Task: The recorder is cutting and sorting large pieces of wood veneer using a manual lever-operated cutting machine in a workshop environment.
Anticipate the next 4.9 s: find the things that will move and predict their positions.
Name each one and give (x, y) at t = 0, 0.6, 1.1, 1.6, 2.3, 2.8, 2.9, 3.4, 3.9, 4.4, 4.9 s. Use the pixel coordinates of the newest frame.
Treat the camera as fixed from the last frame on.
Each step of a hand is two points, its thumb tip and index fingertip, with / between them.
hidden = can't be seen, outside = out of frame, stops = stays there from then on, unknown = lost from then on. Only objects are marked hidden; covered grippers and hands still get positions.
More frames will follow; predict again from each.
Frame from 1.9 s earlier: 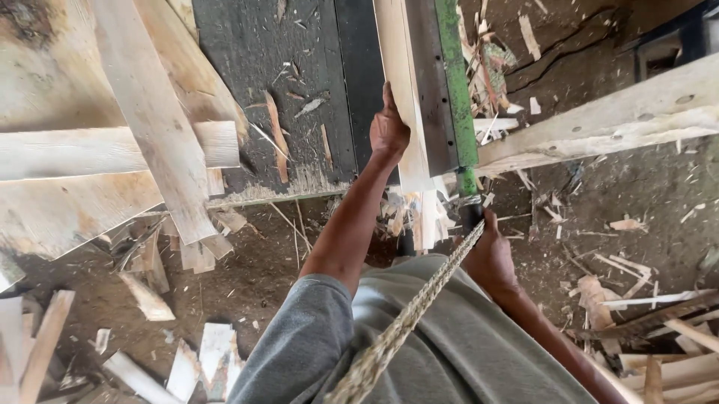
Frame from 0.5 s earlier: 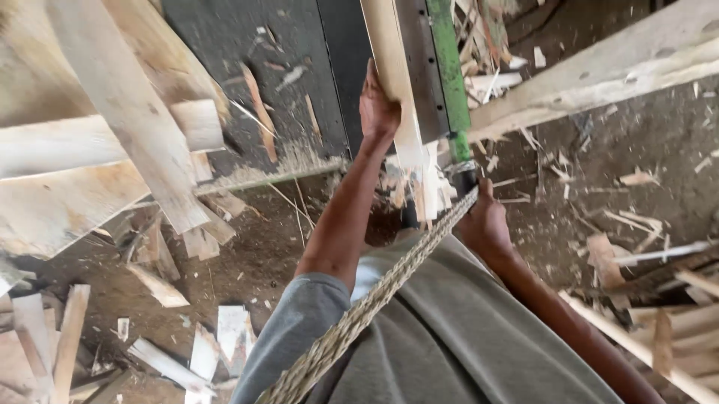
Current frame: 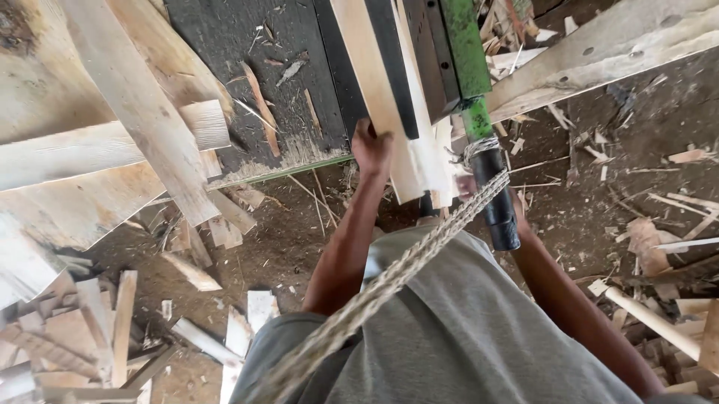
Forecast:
long veneer strip with orange-stained end: (373, 79) (368, 76) (370, 92) (343, 57) (192, 46) (116, 72) stops
wide pale veneer sheet with brown knot: hidden hidden hidden hidden hidden hidden (411, 14) (411, 14) (399, 32) (433, 32) outside
left hand: (387, 135)/(382, 129) (410, 165)/(409, 161) (403, 158)/(405, 158) (378, 169)/(377, 166) (257, 159)/(255, 149) (294, 201)/(292, 194) (321, 216)/(319, 214) (336, 222)/(333, 214) (357, 215)/(356, 206) (353, 148)/(351, 133) (418, 30)/outside
right hand: (475, 182)/(464, 177) (429, 147)/(421, 145) (439, 143)/(440, 142) (404, 213)/(394, 206) (383, 235)/(374, 223) (412, 203)/(395, 207) (402, 197)/(392, 201) (396, 207)/(404, 188) (433, 190)/(434, 179) (473, 193)/(473, 179) (482, 87)/(478, 61)

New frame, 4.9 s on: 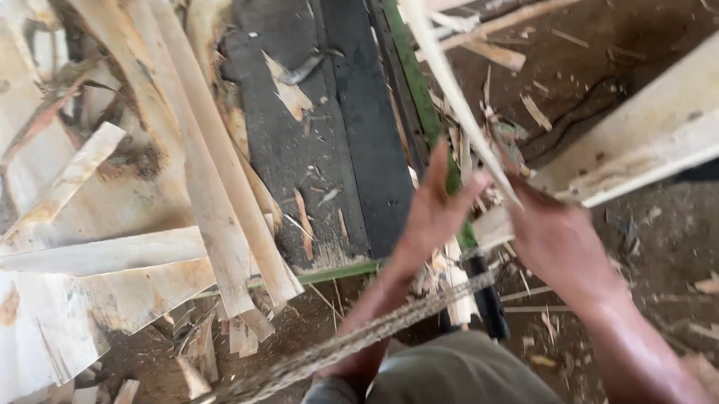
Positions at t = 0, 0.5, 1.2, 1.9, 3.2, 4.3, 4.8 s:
green cutter lever with blade and black handle: (430, 129) (430, 129) (430, 129) (430, 129) (430, 129) (438, 113) (455, 122)
wide pale veneer sheet with brown knot: (458, 101) (327, 123) (315, 132) (303, 123) (281, 128) stops
narrow veneer strip with pointed tip: hidden (451, 115) (436, 143) (433, 86) (325, 145) (223, 203) (227, 209)
left hand: (473, 175)/(436, 138) (265, 202)/(285, 191) (380, 221)/(358, 205) (378, 219)/(357, 203) (320, 239)/(312, 224) (205, 211)/(207, 205) (306, 154)/(314, 157)
right hand: (514, 211)/(510, 195) (506, 164)/(489, 158) (457, 247)/(451, 254) (438, 216)/(429, 210) (467, 192)/(456, 177) (487, 227)/(485, 210) (519, 250)/(523, 226)

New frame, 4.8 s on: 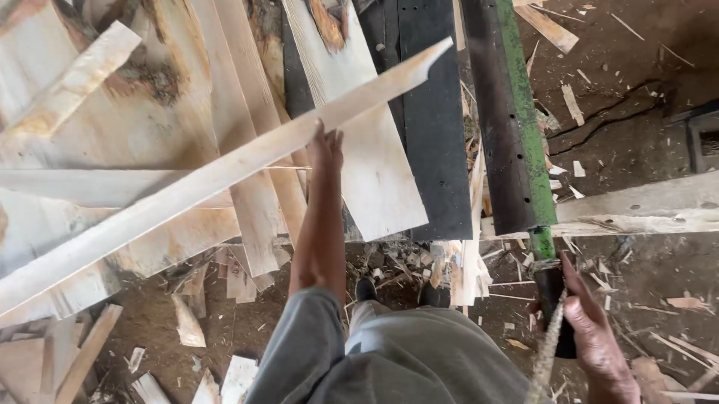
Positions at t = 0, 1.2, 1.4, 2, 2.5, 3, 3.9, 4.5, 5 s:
green cutter lever with blade and black handle: (517, 129) (530, 187) (496, 173) (525, 166) hidden hidden (539, 234) stops
long veneer strip with orange-stained end: (261, 112) (261, 112) (261, 112) (261, 112) (261, 112) (261, 112) (261, 112) (281, 157) (315, 180)
narrow veneer strip with pointed tip: (219, 176) (262, 184) (253, 185) (216, 215) (209, 301) outside hidden hidden hidden
left hand: (318, 123)/(323, 127) (331, 184)/(325, 180) (335, 186)/(328, 180) (333, 227)/(321, 214) (327, 284)/(316, 270) outside/(112, 394) (307, 258)/(301, 247) (328, 250)/(337, 240) (344, 209)/(340, 193)
right hand: (571, 289)/(561, 253) (527, 311)/(544, 265) (493, 290)/(502, 268) (563, 290)/(544, 264) (448, 268)/(458, 247) (241, 342)/(236, 290) (385, 195)/(400, 162) (346, 242)/(350, 209) (392, 279)/(389, 239)

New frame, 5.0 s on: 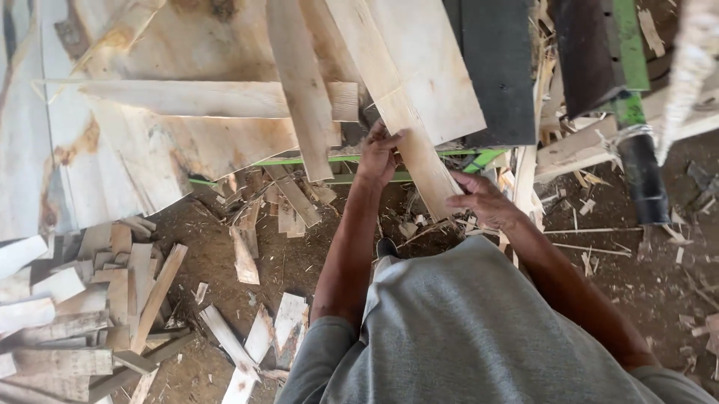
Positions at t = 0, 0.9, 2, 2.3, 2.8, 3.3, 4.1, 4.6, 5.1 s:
green cutter lever with blade and black handle: (616, 56) (616, 56) (616, 56) (616, 56) (616, 70) (572, 88) (551, 105) (559, 105) (549, 111)
long veneer strip with orange-stained end: (388, 84) (390, 104) (460, 77) (478, 81) (488, 76) (498, 74) (498, 86) (502, 85) (488, 90)
left hand: (404, 131)/(400, 118) (401, 128)/(396, 110) (454, 170)/(453, 145) (468, 160)/(456, 132) (487, 152)/(469, 114) (493, 139)/(478, 102) (491, 130)/(482, 96) (491, 135)/(477, 102) (479, 142)/(474, 114)
right hand: (446, 199)/(443, 167) (466, 184)/(464, 171) (495, 186)/(487, 178) (495, 198)/(493, 195) (585, 232)/(588, 182) (559, 234)/(580, 213) (551, 236)/(568, 214) (553, 227)/(566, 210) (545, 233)/(560, 219)

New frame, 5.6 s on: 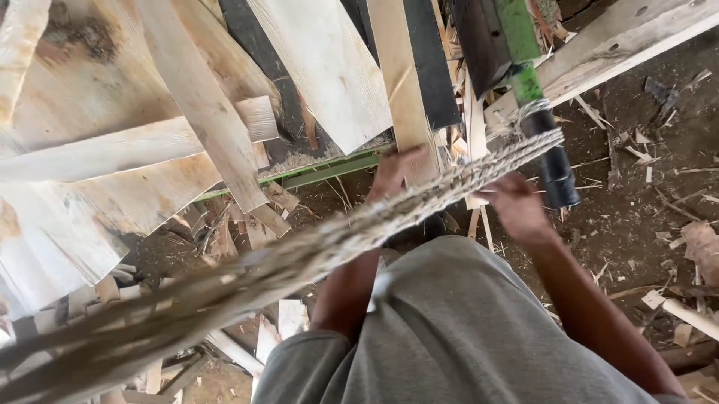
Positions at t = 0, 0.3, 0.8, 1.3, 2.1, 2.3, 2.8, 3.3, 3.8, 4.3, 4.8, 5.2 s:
green cutter lever with blade and black handle: (512, 45) (512, 45) (512, 45) (512, 45) (512, 45) (512, 45) (512, 45) (512, 45) (512, 45) (478, 2) (462, 20) (481, 20)
long veneer strip with orange-stained end: (400, 73) (391, 74) (381, 66) (383, 62) (354, 58) (336, 43) (298, 27) (169, 109) (210, 186) (226, 188) (230, 188) (196, 136)
left hand: (415, 155)/(421, 142) (424, 158)/(414, 143) (409, 147)/(409, 148) (413, 145)/(408, 148) (384, 137)/(391, 139) (382, 144)/(383, 139) (356, 139)/(355, 129) (196, 134)/(193, 125) (186, 226)/(164, 208) (267, 143)/(272, 143) (268, 154)/(267, 153) (240, 108)/(241, 109)
right hand: (501, 171)/(485, 161) (435, 173)/(434, 169) (427, 169)/(425, 168) (421, 158)/(425, 156) (426, 195)/(424, 187) (410, 214)/(414, 211) (434, 223)/(433, 215) (413, 220)/(411, 202) (516, 141)/(500, 139) (514, 163)/(516, 136) (509, 175)/(506, 142) (525, 156)/(528, 155)

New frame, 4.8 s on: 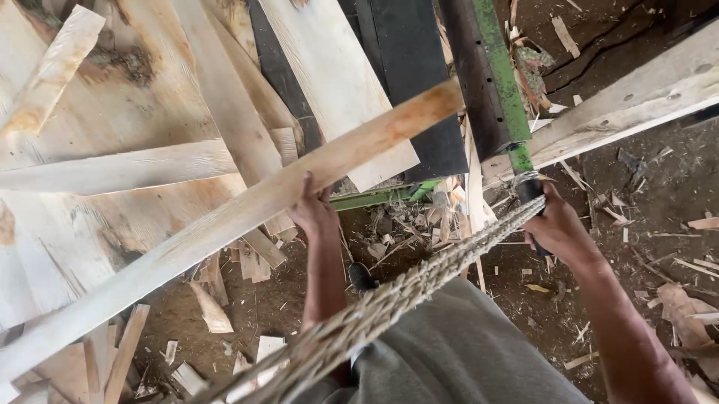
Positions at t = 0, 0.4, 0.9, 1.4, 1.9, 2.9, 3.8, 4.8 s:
green cutter lever with blade and black handle: (495, 79) (511, 81) (527, 69) (479, 80) (489, 22) stops
long veneer strip with orange-stained end: (258, 202) (236, 149) (245, 139) (230, 162) (260, 207) outside hidden hidden
long tan veneer strip with uneven edges: (230, 107) (230, 107) (230, 107) (230, 107) (230, 107) (230, 107) (231, 122) (303, 108)
left hand: (301, 174)/(298, 173) (282, 129)/(281, 130) (286, 126)/(282, 126) (286, 145)/(281, 143) (323, 193)/(318, 195) outside (286, 223)/(275, 215) (361, 221)/(346, 206)
right hand: (526, 219)/(524, 189) (540, 204)/(542, 203) (569, 190)/(550, 181) (500, 216)/(510, 197) (489, 216)/(502, 177) outside/(48, 389) (398, 172)/(417, 132) (392, 217)/(394, 193)

